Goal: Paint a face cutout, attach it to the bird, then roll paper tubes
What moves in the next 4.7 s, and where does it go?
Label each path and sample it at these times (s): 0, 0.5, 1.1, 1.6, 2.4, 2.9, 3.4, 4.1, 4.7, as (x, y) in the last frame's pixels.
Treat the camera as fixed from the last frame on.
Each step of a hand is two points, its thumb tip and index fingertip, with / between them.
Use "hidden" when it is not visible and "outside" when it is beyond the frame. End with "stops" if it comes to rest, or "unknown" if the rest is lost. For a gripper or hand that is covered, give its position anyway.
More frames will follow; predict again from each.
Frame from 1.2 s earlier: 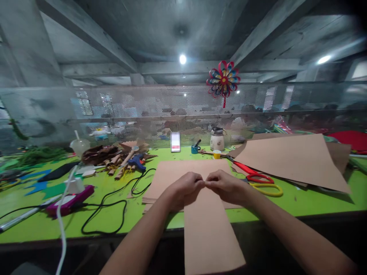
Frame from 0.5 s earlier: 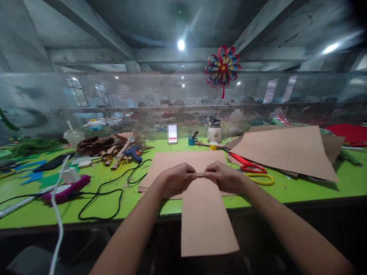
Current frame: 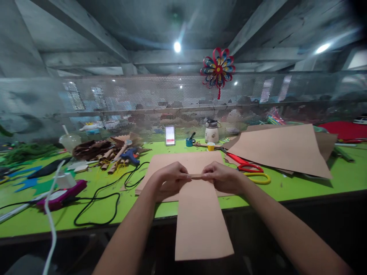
tan paper strip: (201, 217) (199, 212) (202, 212) (199, 211) (199, 206) (199, 216) (188, 202) (204, 213) (201, 211)
left hand: (191, 180)/(184, 183) (186, 178)/(182, 181) (187, 173)/(181, 178) (188, 175)/(185, 177) (188, 167)/(185, 172) (201, 178)/(201, 181) (196, 168)/(193, 173) (199, 178)/(196, 181) (189, 179)/(191, 180)
right hand: (204, 181)/(207, 182) (204, 179)/(210, 182) (205, 173)/(214, 177) (203, 174)/(211, 177) (206, 160)/(211, 169) (210, 183)/(201, 177) (205, 168)/(201, 172) (199, 174)/(200, 180) (198, 178)/(197, 179)

